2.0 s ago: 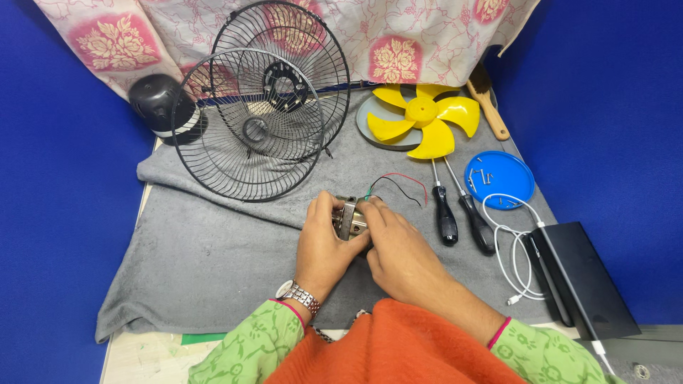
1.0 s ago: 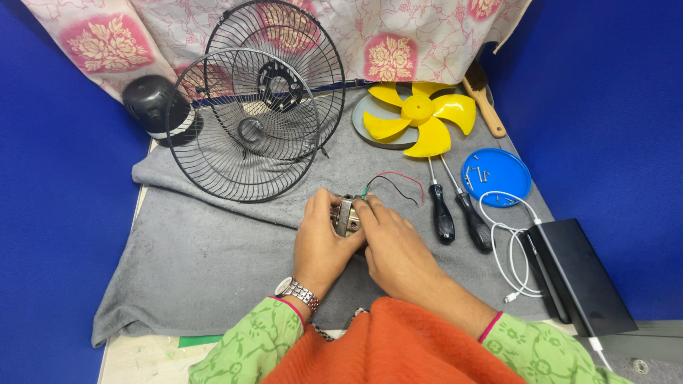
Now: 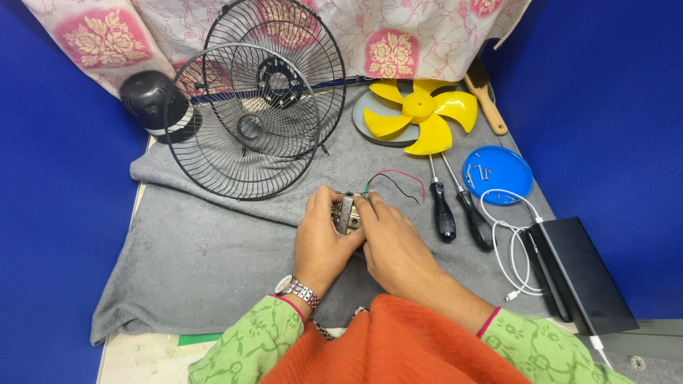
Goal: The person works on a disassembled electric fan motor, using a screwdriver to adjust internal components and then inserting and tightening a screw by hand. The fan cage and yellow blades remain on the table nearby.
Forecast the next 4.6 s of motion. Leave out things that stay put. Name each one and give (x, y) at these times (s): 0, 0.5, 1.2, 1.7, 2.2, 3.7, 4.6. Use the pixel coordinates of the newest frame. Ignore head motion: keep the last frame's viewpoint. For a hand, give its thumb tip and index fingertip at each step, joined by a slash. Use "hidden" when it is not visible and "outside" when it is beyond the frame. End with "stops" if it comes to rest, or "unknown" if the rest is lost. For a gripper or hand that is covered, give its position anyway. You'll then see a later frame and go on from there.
metal fan motor with wires: (348, 213) (347, 214) (346, 213) (354, 219) (338, 222) stops
left hand: (369, 223)/(338, 200) (369, 220)/(337, 199) (366, 221)/(336, 200) (372, 240)/(342, 205) (347, 233)/(324, 205) (354, 237)/(321, 204) (357, 235)/(323, 210)
right hand: (372, 238)/(361, 196) (373, 237)/(363, 199) (365, 212)/(360, 198) (366, 211)/(369, 210) (347, 213)/(351, 210) (343, 213)/(347, 208) (347, 209)/(350, 205)

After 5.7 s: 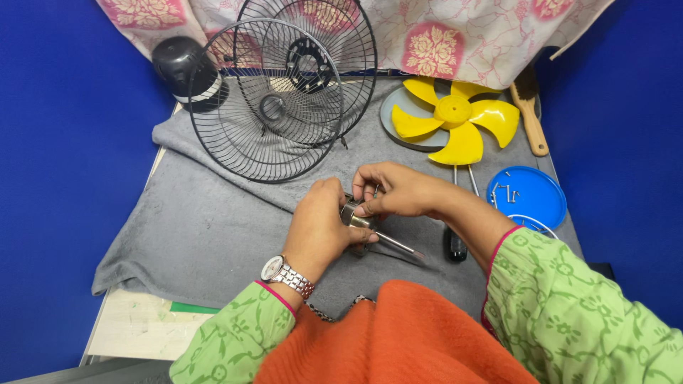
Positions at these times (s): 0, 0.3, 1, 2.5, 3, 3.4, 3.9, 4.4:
left hand: (374, 241)/(338, 205) (375, 242)/(341, 203) (373, 245)/(346, 198) (367, 238)/(338, 190) (352, 207)/(336, 196) (346, 202)/(336, 202) stops
right hand: (359, 217)/(362, 203) (359, 215)/(362, 205) (355, 222)/(356, 209) (360, 214)/(363, 197) (360, 211)/(363, 207) (361, 211)/(364, 206) (362, 212)/(363, 207) (363, 240)/(362, 211)

